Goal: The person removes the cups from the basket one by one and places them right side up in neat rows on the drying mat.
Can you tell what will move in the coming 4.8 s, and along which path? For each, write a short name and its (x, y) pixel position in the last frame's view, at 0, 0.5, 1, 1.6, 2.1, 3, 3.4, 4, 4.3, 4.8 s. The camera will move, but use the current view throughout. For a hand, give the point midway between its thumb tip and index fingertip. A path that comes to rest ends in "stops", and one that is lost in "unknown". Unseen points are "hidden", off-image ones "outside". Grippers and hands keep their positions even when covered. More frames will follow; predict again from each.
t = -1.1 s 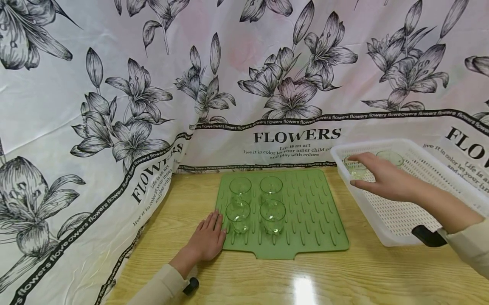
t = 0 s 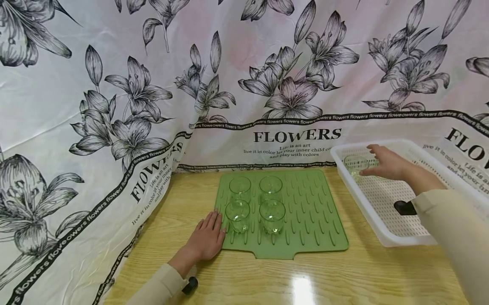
clear green glass cup: (356, 167) (356, 167) (356, 167) (354, 166) (357, 166) (365, 159) (371, 158) stops
right hand: (365, 159) (361, 161) (359, 163) (359, 165) (361, 165) (368, 154) (374, 152) (376, 151) (375, 152) (375, 155)

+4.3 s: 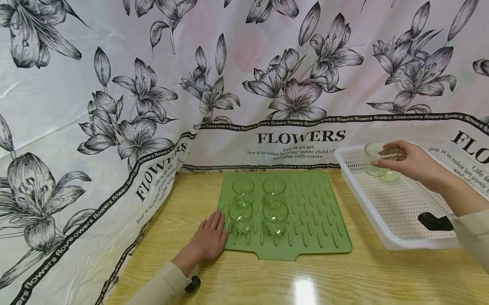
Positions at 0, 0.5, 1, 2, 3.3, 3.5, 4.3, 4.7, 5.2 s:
clear green glass cup: (377, 159) (377, 161) (371, 163) (345, 168) (313, 188) (311, 189) (308, 190) stops
right hand: (380, 154) (380, 157) (373, 160) (346, 166) (313, 183) (312, 185) (310, 187) stops

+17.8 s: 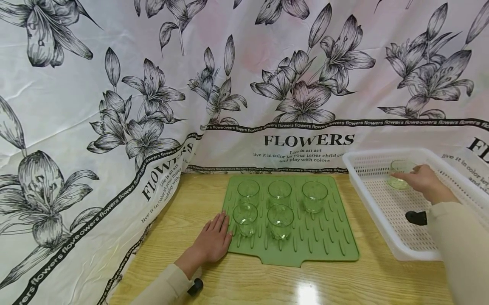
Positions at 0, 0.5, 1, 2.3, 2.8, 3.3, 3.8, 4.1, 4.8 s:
clear green glass cup: hidden hidden (405, 171) (406, 165) (402, 163) (398, 162) (395, 164) (395, 165) (392, 168)

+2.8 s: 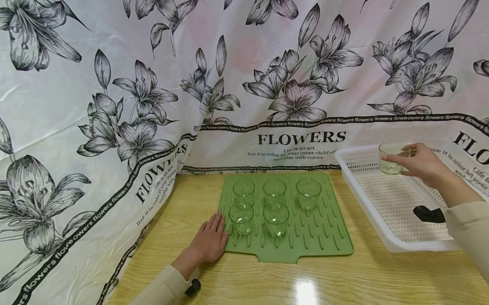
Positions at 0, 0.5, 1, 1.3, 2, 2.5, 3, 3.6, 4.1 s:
clear green glass cup: (392, 158) (388, 158) (385, 159) (385, 160) (382, 163) (377, 167) (371, 169) (365, 171) (358, 174)
right hand: (398, 152) (393, 151) (387, 153) (387, 155) (384, 159) (379, 162) (373, 164) (366, 166) (359, 171)

